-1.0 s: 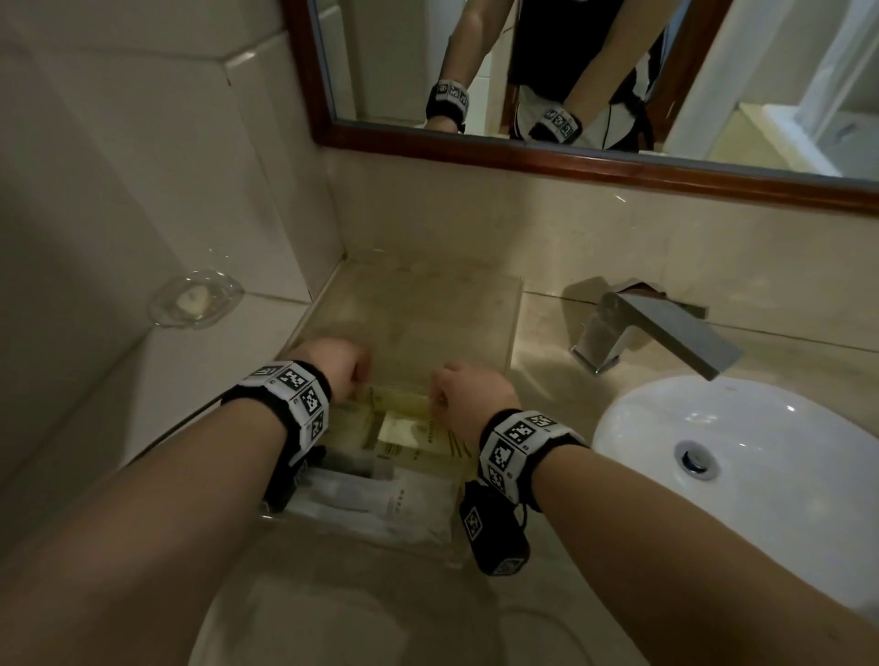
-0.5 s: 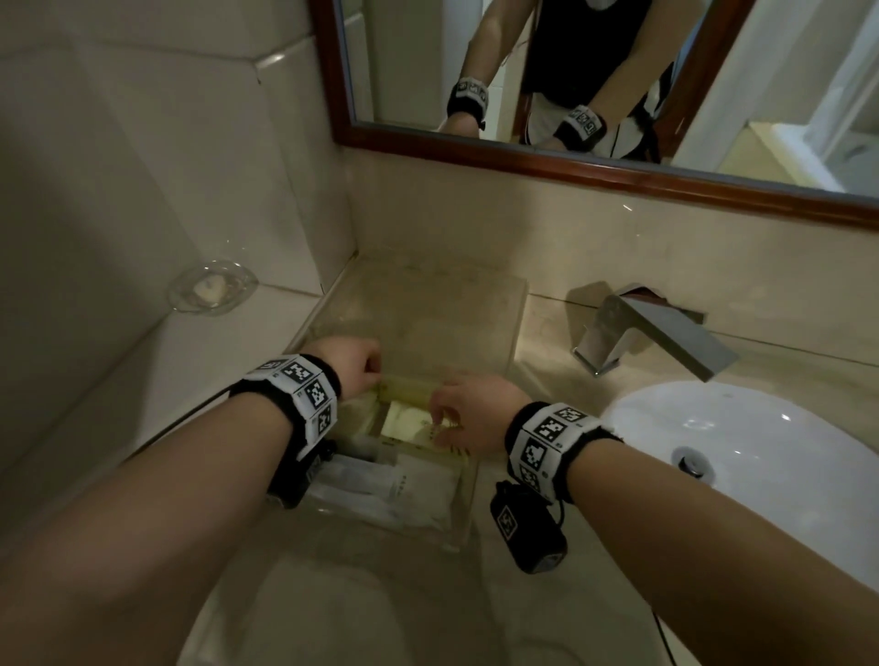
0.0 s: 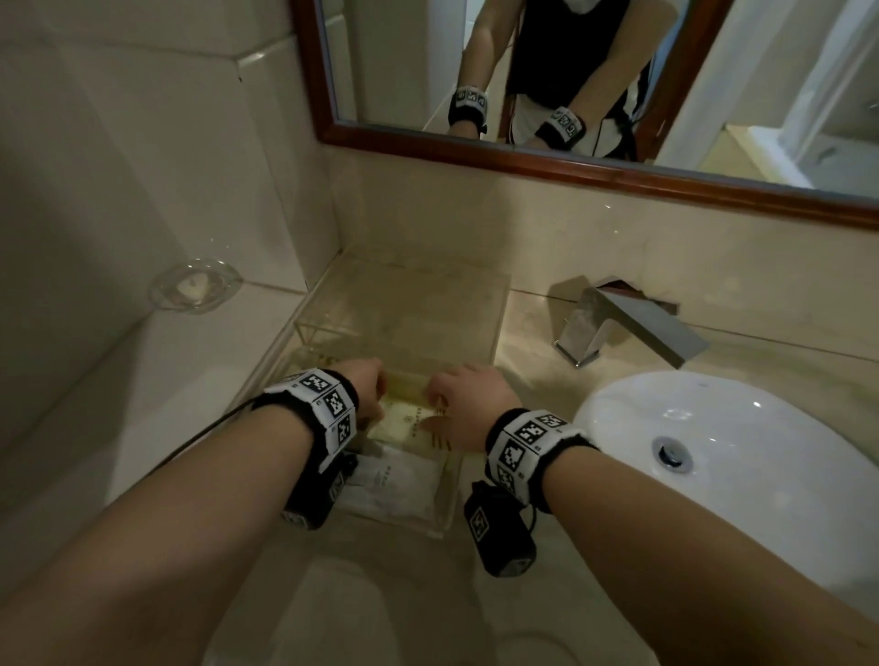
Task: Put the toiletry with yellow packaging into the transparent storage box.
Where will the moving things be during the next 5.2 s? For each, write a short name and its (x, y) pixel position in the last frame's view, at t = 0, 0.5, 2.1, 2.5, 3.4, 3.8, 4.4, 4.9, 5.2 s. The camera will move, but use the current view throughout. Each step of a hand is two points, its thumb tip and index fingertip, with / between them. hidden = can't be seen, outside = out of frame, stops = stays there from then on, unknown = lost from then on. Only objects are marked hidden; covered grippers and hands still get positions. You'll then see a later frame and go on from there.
long yellow striped toiletry packet: (400, 391) (400, 391) (400, 391) (400, 391) (370, 382) (358, 379) (379, 388) (389, 387) (389, 386)
left hand: (377, 417)/(379, 393) (391, 436)/(377, 401) unknown
right hand: (418, 419)/(426, 397) (429, 439)/(436, 398) (434, 465)/(434, 425) (437, 449)/(433, 431) (345, 408)/(353, 405) (374, 391)/(376, 392) (451, 387)/(441, 376) (464, 388)/(451, 374) (461, 385)/(447, 381)

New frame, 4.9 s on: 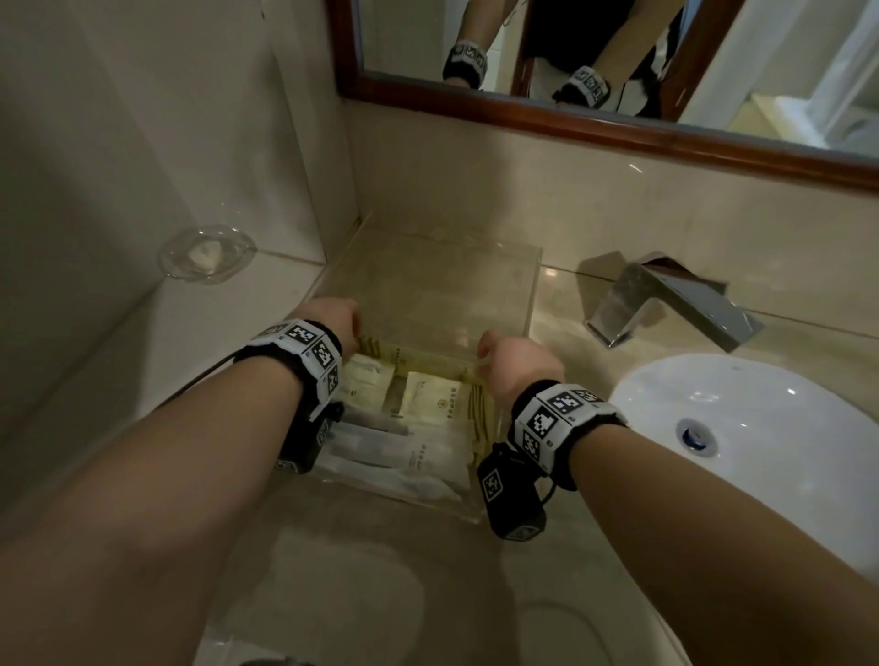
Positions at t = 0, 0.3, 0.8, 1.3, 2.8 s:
long white translucent toiletry packet: (390, 452) (390, 452) (390, 452) (374, 476) (375, 469)
left hand: (355, 338)/(354, 329) (350, 341)/(354, 333) (345, 347)/(341, 331) (332, 458)/(341, 435) (296, 438)/(300, 427)
right hand: (499, 368)/(483, 354) (495, 366)/(479, 361) (435, 396)/(434, 396) (409, 482)/(412, 455) (440, 477)/(449, 468)

